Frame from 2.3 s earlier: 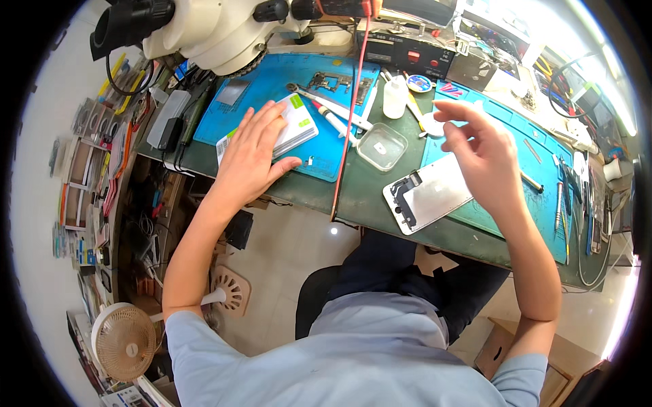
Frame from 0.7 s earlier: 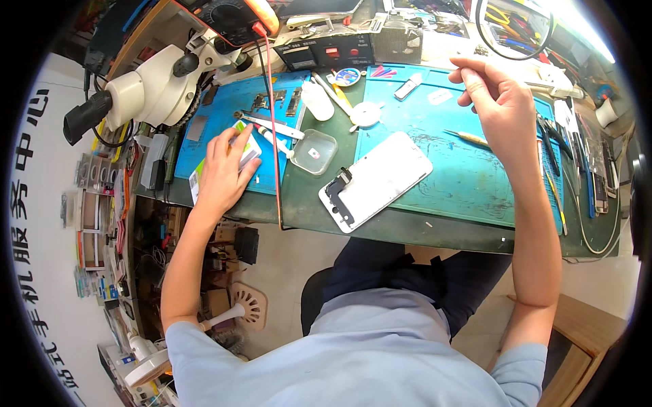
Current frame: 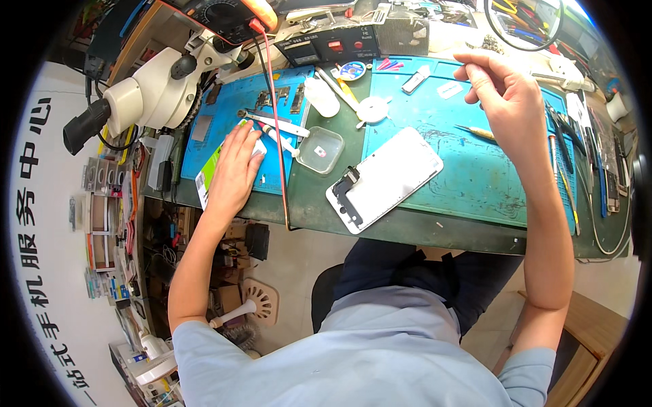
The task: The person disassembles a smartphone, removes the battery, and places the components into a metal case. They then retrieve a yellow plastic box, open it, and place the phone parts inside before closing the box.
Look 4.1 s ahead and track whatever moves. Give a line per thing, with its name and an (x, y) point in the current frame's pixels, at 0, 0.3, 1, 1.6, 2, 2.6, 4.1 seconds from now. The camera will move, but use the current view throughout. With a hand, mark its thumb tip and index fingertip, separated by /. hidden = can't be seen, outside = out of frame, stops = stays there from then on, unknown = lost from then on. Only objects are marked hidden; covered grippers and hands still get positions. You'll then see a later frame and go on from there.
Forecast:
left hand: (260, 156)/(257, 133) (257, 160)/(242, 123) (217, 135)/(220, 125) (226, 148)/(237, 118) (235, 166)/(241, 122) (235, 166)/(237, 120) (260, 191)/(247, 121)

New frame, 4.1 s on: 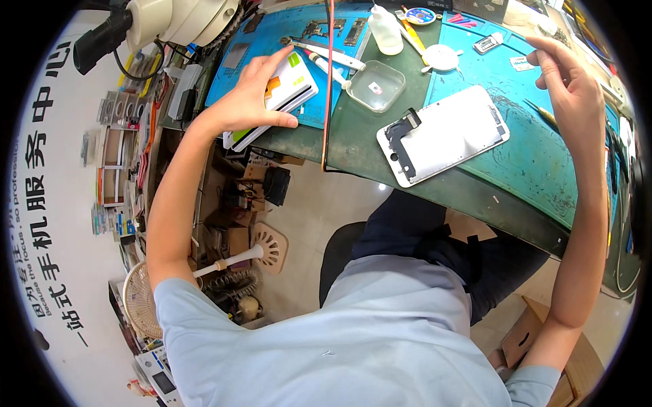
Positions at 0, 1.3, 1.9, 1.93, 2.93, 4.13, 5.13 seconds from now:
green and white battery box: (272, 100) (275, 92) (273, 91) (273, 90) (277, 88) (277, 117) (565, 223)
left hand: (295, 125)/(291, 49) (297, 99)/(308, 67) (316, 95)/(309, 66) (317, 94)/(309, 65) (320, 96)/(302, 47) (254, 174)/(243, 120) (500, 205)/(566, 176)
right hand: (540, 56)/(530, 41) (537, 59)/(526, 44) (537, 58)/(527, 43) (537, 59)/(527, 44) (536, 61)/(526, 46) (337, 140)/(337, 103) (553, 285)/(583, 251)

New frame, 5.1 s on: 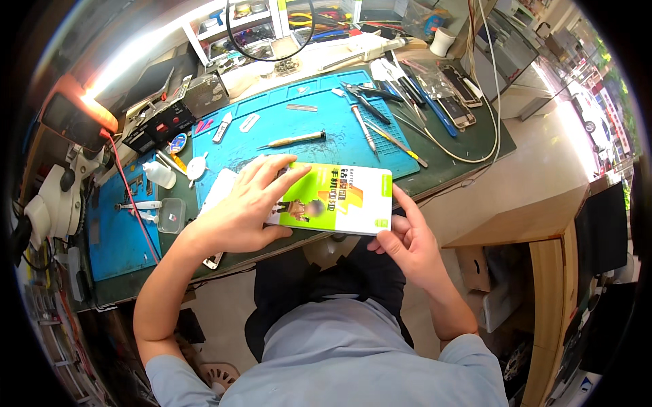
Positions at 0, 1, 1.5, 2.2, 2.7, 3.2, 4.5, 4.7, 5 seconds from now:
white phone screen assembly: (217, 209) (217, 209) (225, 219) (355, 273) (440, 326) (412, 312) (471, 300) (468, 301) (463, 297)
gray laptop bag: hidden hidden hidden (505, 274) (505, 274) (505, 274) (504, 294) (517, 314) (506, 306)
left hand: (284, 231)/(308, 169) (306, 250)/(267, 193) (230, 261)/(183, 221) (335, 316)/(309, 275) (356, 343)/(368, 324) (395, 330)/(400, 317) (465, 304)/(466, 300) (461, 307)/(461, 304) (457, 303)/(456, 299)
right hand: (380, 237)/(393, 188) (380, 217)/(393, 170) (353, 279)/(359, 253) (367, 298)/(361, 285) (437, 335)/(433, 331) (415, 335)/(411, 325) (510, 314)/(510, 311) (515, 331)/(514, 328) (484, 321)/(478, 319)

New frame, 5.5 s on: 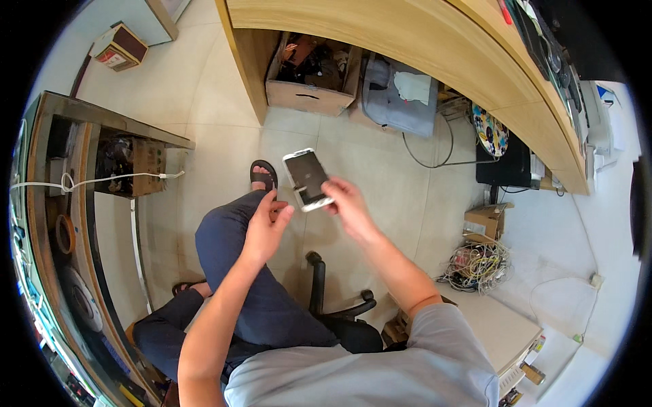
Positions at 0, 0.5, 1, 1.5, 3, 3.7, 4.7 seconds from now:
gray laptop bag: (399, 97) (399, 97) (399, 97) (399, 97) (399, 97) (403, 85) (363, 311)
black wired Dell mouse: hidden hidden hidden hidden (288, 151) (243, 182) (316, 349)
left hand: (290, 209)/(279, 188) (160, 292)/(142, 272) (153, 331)/(138, 319) (156, 333)/(142, 317) (266, 146)/(286, 148) (242, 171)/(251, 165) (334, 367)/(340, 330)
right hand: (325, 180)/(321, 179) (351, 67)/(354, 65) (343, 63)/(347, 60) (343, 55)/(346, 50) (295, 162)/(294, 129) (373, 94)/(384, 90) (438, 315)/(436, 310)

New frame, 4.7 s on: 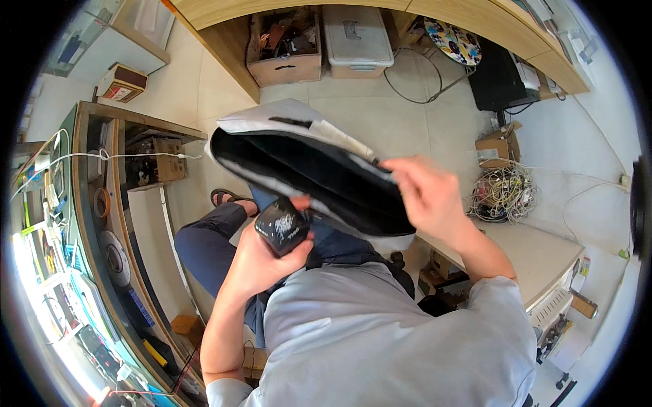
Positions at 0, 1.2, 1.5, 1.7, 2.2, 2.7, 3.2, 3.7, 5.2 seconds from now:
gray laptop bag: (311, 171) (386, 96) (403, 72) (400, 77) (357, 135) (316, 178) (308, 188) (305, 190) (338, 121)
black wired Dell mouse: (283, 226) (282, 269) (286, 268) (271, 276) (194, 224) (275, 220) (298, 211) (300, 227) (185, 175)
left hand: (305, 250)/(305, 207) (301, 287)/(316, 246) (302, 288)/(318, 246) (287, 300)/(308, 248) (180, 236)/(220, 161) (295, 209)/(298, 202) (317, 229)/(311, 183) (315, 259)/(302, 221) (192, 163)/(222, 147)
right hand: (400, 175)/(388, 162) (474, 96)/(464, 80) (491, 83)/(481, 66) (485, 86)/(476, 68) (438, 121)/(427, 109) (421, 137)/(406, 122) (410, 139)/(394, 126) (412, 128)/(396, 115) (436, 91)/(422, 73)

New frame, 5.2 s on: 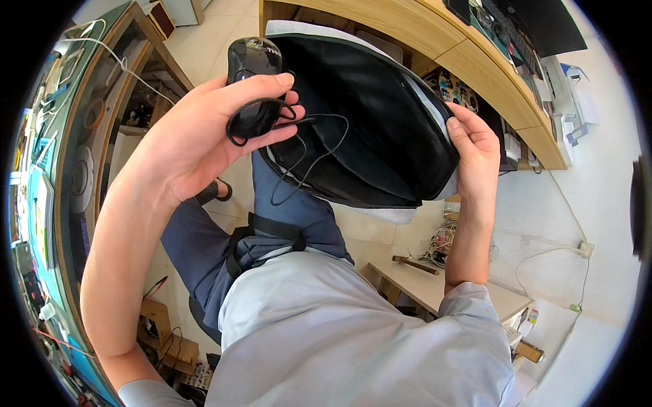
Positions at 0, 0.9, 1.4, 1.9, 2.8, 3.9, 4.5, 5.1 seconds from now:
gray laptop bag: (357, 122) (331, 128) (305, 138) (289, 144) (282, 140) (319, 126) (394, 80) (356, 65)
black wired Dell mouse: (255, 83) (281, 96) (293, 125) (340, 161) hidden hidden hidden hidden
left hand: (285, 70)/(291, 83) (311, 87)/(305, 92) (318, 119)/(311, 117) (349, 147)/(330, 139) (358, 175)/(345, 136) (331, 157)/(338, 143) (168, 191)/(160, 176) (176, 258)/(157, 248)
right hand: (450, 118)/(443, 103) (430, 118)/(421, 101) (409, 115)/(397, 100) (402, 112)/(388, 98) (410, 113)/(398, 96) (352, 198)/(352, 156) (403, 81)/(411, 66) (329, 96)/(329, 92)

